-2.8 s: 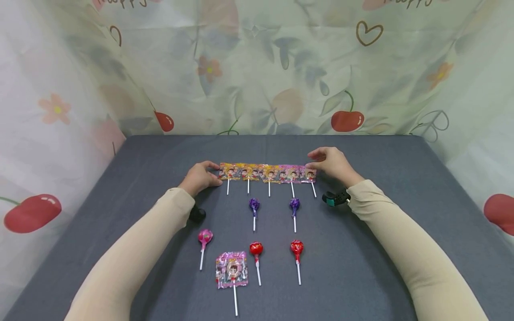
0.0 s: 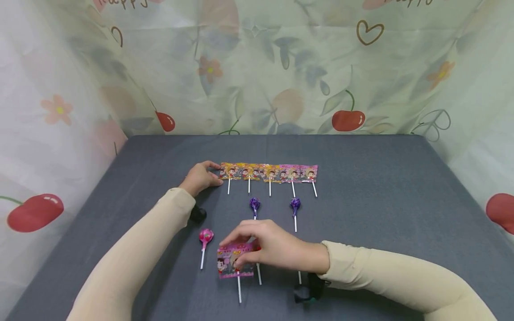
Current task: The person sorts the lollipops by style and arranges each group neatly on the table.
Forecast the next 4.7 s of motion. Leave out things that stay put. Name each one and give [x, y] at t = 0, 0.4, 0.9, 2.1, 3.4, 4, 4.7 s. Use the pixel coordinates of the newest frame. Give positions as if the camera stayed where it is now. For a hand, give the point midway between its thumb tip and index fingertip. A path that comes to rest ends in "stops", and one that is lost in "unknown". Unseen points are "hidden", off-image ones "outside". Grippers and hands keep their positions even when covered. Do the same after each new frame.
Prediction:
flat lollipop in pink square wrapper: [236, 263] [261, 214] [309, 167] [331, 174] stops
right hand: [229, 252] [260, 202] [307, 156] [328, 166] stops

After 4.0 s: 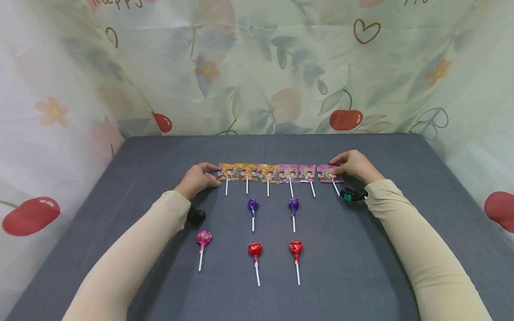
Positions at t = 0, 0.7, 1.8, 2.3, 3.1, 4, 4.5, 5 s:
pink round lollipop: [203, 242] [203, 242] [209, 245] [223, 225] [234, 211] [236, 218] stops
left hand: [221, 175] [220, 183] [216, 239] [226, 220] [238, 205] [240, 213] stops
right hand: [327, 167] [327, 167] [327, 167] [327, 167] [328, 167] [328, 167] [323, 162] [288, 150]

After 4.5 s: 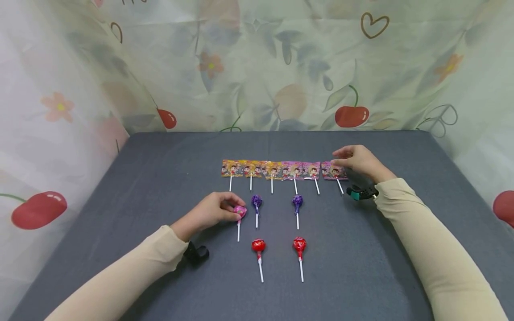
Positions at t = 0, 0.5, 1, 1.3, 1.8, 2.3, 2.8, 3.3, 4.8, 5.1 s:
purple round lollipop: [257, 205] [257, 205] [257, 205] [257, 205] [256, 206] [257, 208] [253, 215] stops
right hand: [328, 159] [292, 147] [253, 186] [251, 194] [255, 200] [256, 204] [251, 211] [250, 211] [285, 177] [292, 187]

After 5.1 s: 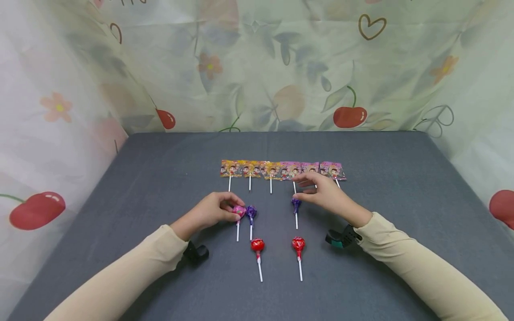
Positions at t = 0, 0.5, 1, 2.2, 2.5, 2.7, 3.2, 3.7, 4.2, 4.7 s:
purple round lollipop: [296, 205] [296, 205] [296, 205] [265, 206] [261, 212] stops
right hand: [291, 187] [293, 198] [293, 199] [263, 201] [260, 208] [260, 208] [260, 209] [260, 205] [273, 202] [286, 230]

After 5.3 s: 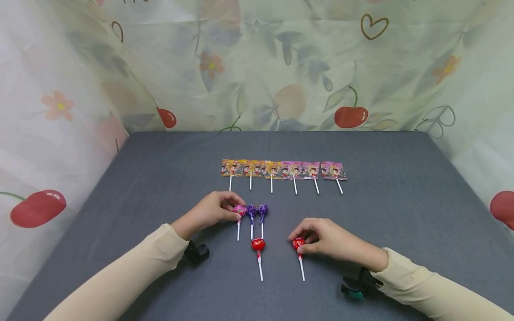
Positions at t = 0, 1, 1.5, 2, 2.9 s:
red round lollipop: [299, 247] [275, 214] stops
right hand: [292, 242] [270, 209] [268, 210] [268, 211] [259, 216]

